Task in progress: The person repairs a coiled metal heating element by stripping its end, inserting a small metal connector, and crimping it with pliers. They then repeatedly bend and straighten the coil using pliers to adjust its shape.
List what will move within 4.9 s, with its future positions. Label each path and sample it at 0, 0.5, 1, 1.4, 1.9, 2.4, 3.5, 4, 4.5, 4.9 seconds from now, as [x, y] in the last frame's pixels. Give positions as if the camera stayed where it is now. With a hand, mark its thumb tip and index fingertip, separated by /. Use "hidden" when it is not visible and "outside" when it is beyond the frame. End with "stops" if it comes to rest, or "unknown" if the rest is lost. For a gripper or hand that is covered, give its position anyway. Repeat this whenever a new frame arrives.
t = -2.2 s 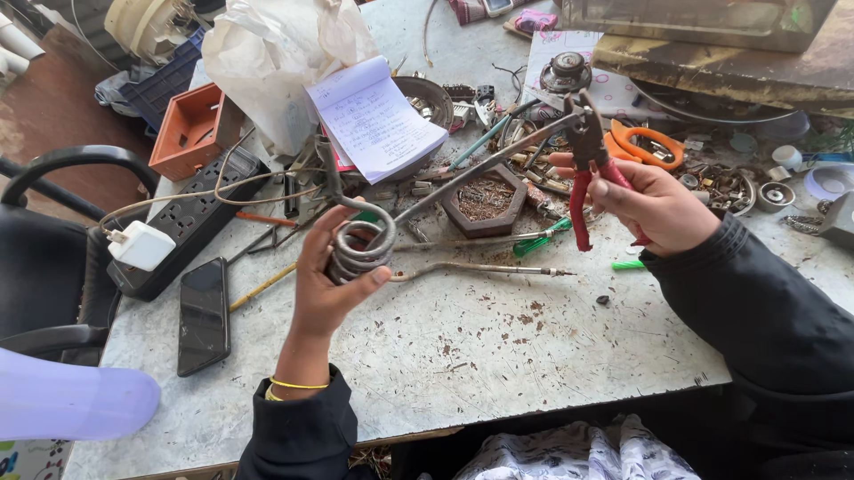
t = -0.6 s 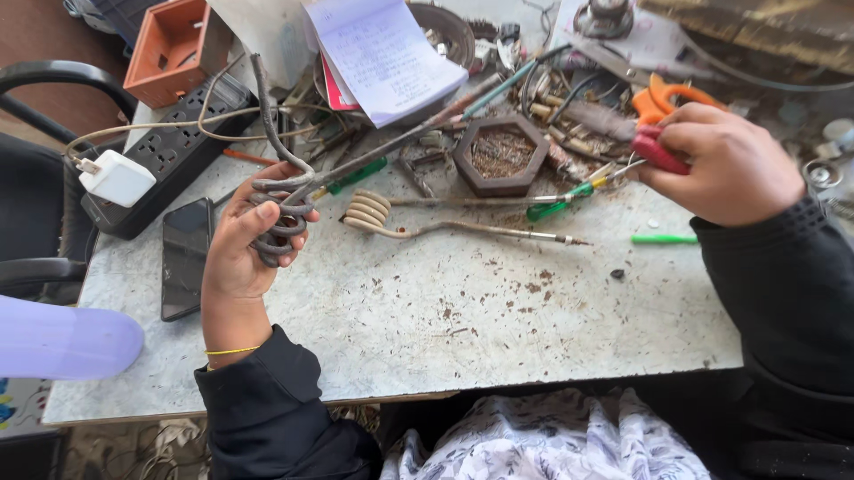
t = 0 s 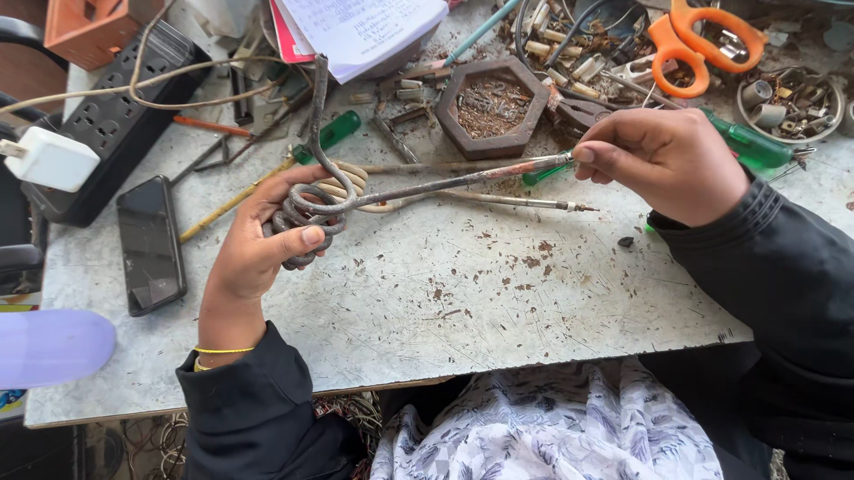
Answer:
dark grey coiled heating element: [315, 211] [317, 210] [323, 215] [290, 201] [301, 217] [320, 213] hidden hidden hidden [302, 216]
beige coiled heating element: [350, 184] [350, 184] [350, 184] [350, 184] [331, 194] [320, 168] stops
red-handled pliers: [594, 117] [594, 117] [594, 117] [594, 117] [594, 117] [594, 117] hidden hidden hidden [573, 163]
left hand: [314, 235]/[325, 174] [318, 232]/[328, 173] [339, 255]/[328, 179] [303, 234]/[290, 158] [300, 251]/[306, 173] [330, 253]/[328, 177] unknown
right hand: [586, 156]/[579, 154] [577, 166]/[571, 164] [583, 180]/[573, 171] [567, 217]/[566, 189] [548, 113]/[554, 103] [591, 177]/[571, 186] [495, 178]/[482, 149] unknown

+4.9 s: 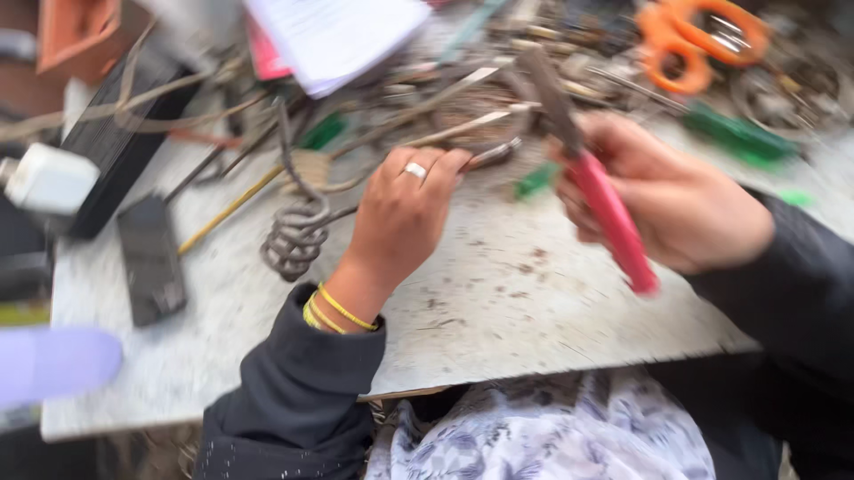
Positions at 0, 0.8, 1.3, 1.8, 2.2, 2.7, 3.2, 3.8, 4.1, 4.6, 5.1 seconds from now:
dark grey coiled heating element: [300, 237] [281, 270] [278, 272] [280, 273] [288, 271] [288, 264] [285, 266] [296, 277] [296, 280] [297, 281] [303, 277]
red-handled pliers: [587, 171] [592, 237] [576, 254] [565, 264] [566, 262] [583, 254] [595, 250] [594, 251] [616, 239] [554, 206] [554, 206]
left hand: [449, 182]/[461, 158] [447, 203]/[446, 166] [461, 205]/[460, 172] [464, 206]/[463, 174] [474, 213]/[477, 183] [486, 231]/[486, 205] [489, 282]/[495, 260] [495, 277]/[500, 265] [495, 273]/[496, 254] [506, 272]/[529, 247] [512, 275]/[533, 247]
right hand: [593, 189]/[557, 157] [580, 269]/[562, 222] [576, 287]/[552, 236] [598, 308]/[558, 233] [576, 309]/[556, 238] [586, 292]/[577, 244] [617, 249]/[602, 212] [622, 250]/[606, 212] [656, 266]/[625, 209] [565, 277]/[541, 236] [567, 268]/[555, 264]

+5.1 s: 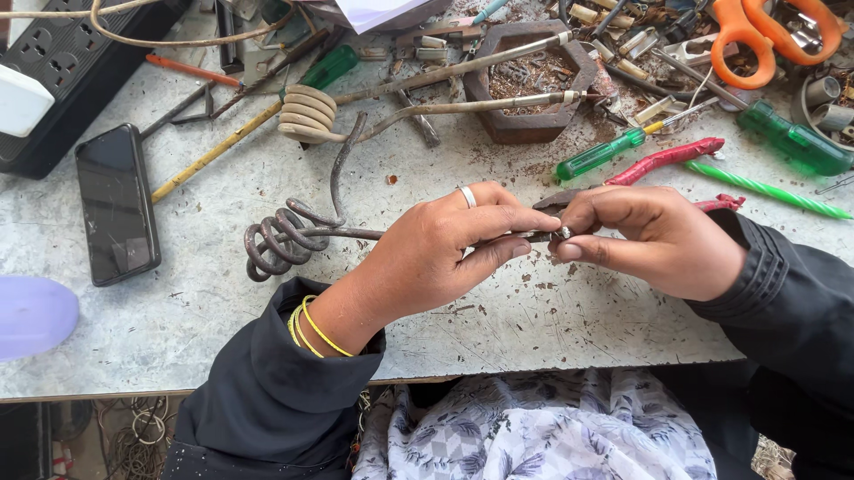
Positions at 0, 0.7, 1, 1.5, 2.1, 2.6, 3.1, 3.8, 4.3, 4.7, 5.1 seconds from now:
dark grey coiled heating element: [287, 237] [282, 249] [278, 253] [283, 257] [275, 258] [276, 253] [278, 254] [273, 257] [265, 263] [270, 258] [271, 254]
left hand: [527, 255]/[555, 226] [523, 244]/[554, 214] [522, 230]/[548, 200] [527, 245]/[548, 220] [535, 238]/[536, 228] [542, 246]/[533, 238] [535, 237]/[538, 223] [534, 251]/[526, 243] [528, 255]/[525, 249] [532, 257]/[531, 240] [532, 260]/[533, 244]
right hand: [574, 253]/[559, 248] [586, 246]/[573, 258] [568, 234]/[582, 212] [568, 237]/[566, 222] [568, 239]/[558, 220] [564, 252]/[565, 230] [566, 252]/[565, 234] [556, 272]/[558, 253] [548, 276]/[553, 247] [552, 276]/[555, 254] [556, 271]/[554, 251]

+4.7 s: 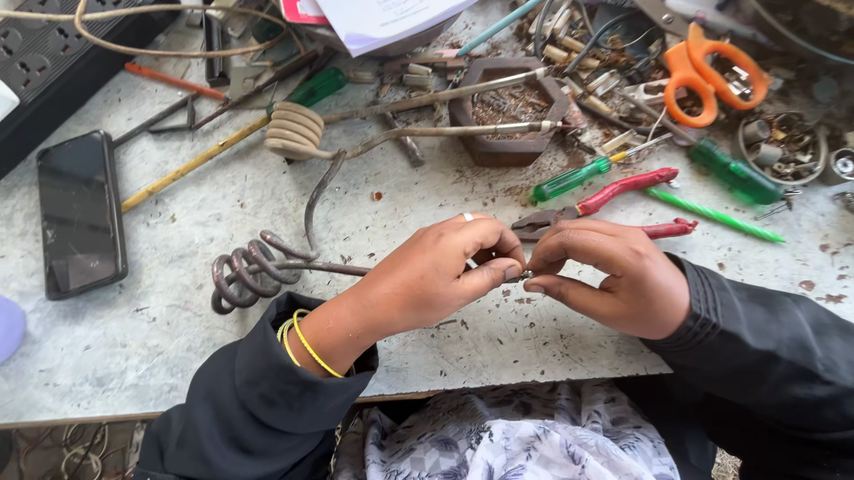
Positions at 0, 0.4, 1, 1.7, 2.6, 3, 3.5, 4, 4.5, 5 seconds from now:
dark grey coiled heating element: [255, 271] [257, 267] [256, 265] [260, 266] [263, 265] [275, 267] [260, 277] [269, 283] [274, 282] [279, 281]
left hand: [517, 273]/[514, 257] [517, 275]/[518, 260] [522, 265]/[510, 258] [519, 272]/[513, 267] [528, 282]/[541, 270] [528, 252]/[527, 232] [524, 244]/[530, 224] [526, 240]/[531, 222] [528, 237]/[534, 217] [533, 239]/[542, 217]
right hand: [535, 291]/[538, 271] [537, 287]/[536, 267] [537, 284]/[538, 262] [536, 290]/[537, 266] [548, 277]/[537, 260] [548, 272]/[537, 253] [560, 259]/[546, 248] [548, 248]/[544, 232] [563, 228]/[541, 233] [554, 255]/[545, 234]

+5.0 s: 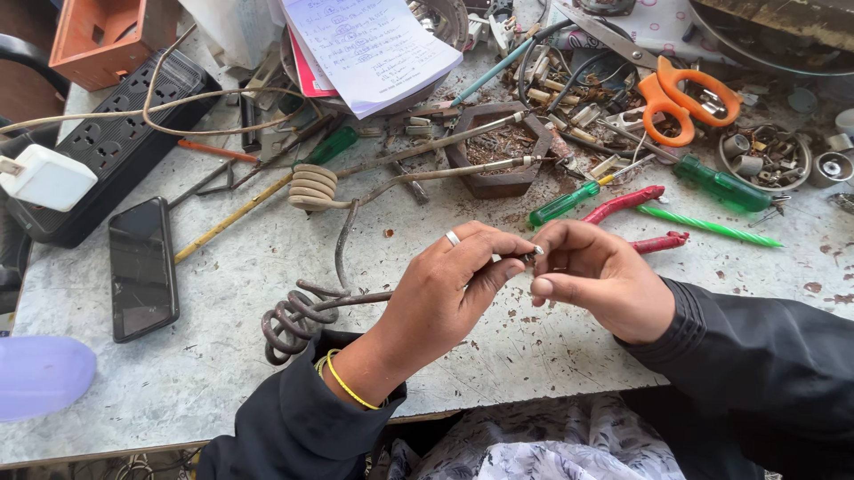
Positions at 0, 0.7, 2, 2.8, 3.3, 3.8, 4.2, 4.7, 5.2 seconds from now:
small green screwdriver with yellow collar: [579, 196] [579, 196] [579, 196] [579, 196] [569, 205] [567, 195] [677, 182] [675, 228] [670, 266]
left hand: [517, 269]/[523, 249] [517, 271]/[526, 250] [514, 270]/[524, 249] [524, 291]/[529, 266] [521, 277]/[516, 258] [524, 284]/[513, 261] [521, 284]/[510, 259] [519, 281]/[517, 257] [517, 281]/[517, 261]
right hand: [546, 282]/[536, 263] [546, 261]/[529, 267] [539, 264]/[523, 255] [542, 279]/[526, 282] [598, 192]/[585, 178] [588, 199]/[572, 178] [677, 187]/[754, 99] [673, 231]/[768, 158] [661, 266]/[752, 223]

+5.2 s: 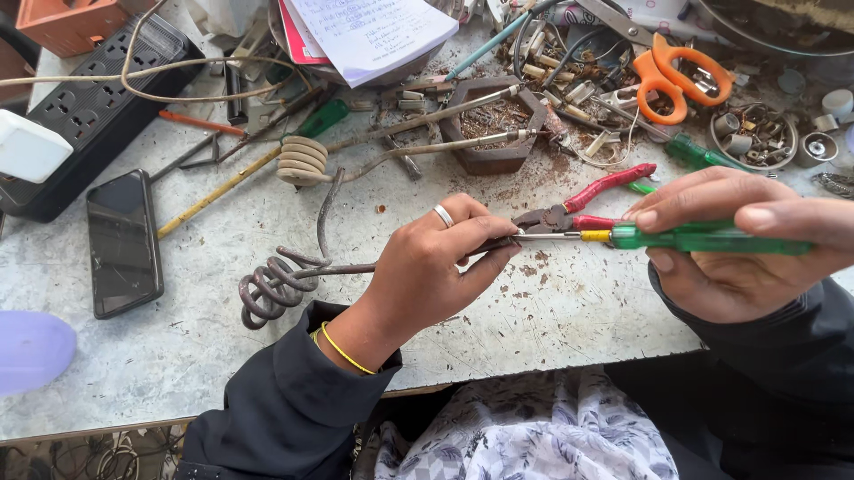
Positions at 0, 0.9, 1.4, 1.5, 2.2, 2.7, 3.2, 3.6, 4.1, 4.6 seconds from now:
small green screwdriver with yellow collar: [667, 237] [641, 177] [619, 212] [606, 217] [599, 203] [607, 213] [564, 208] [547, 214] [546, 224] [538, 286]
left hand: [513, 255]/[512, 235] [521, 266]/[519, 247] [524, 276]/[523, 260] [526, 276]/[522, 259] [513, 254]/[499, 226] [508, 250]/[497, 232] [511, 248]/[511, 229] [519, 255]/[515, 238] [504, 238]/[504, 235] [504, 241]/[499, 244]
right hand: [657, 238]/[752, 188] [635, 193]/[664, 143] [639, 228]/[614, 195] [621, 235]/[592, 201] [598, 227]/[574, 187] [611, 233]/[581, 192] [538, 247]/[518, 216] [527, 246]/[510, 242] [525, 256]/[512, 231] [538, 278]/[518, 265]

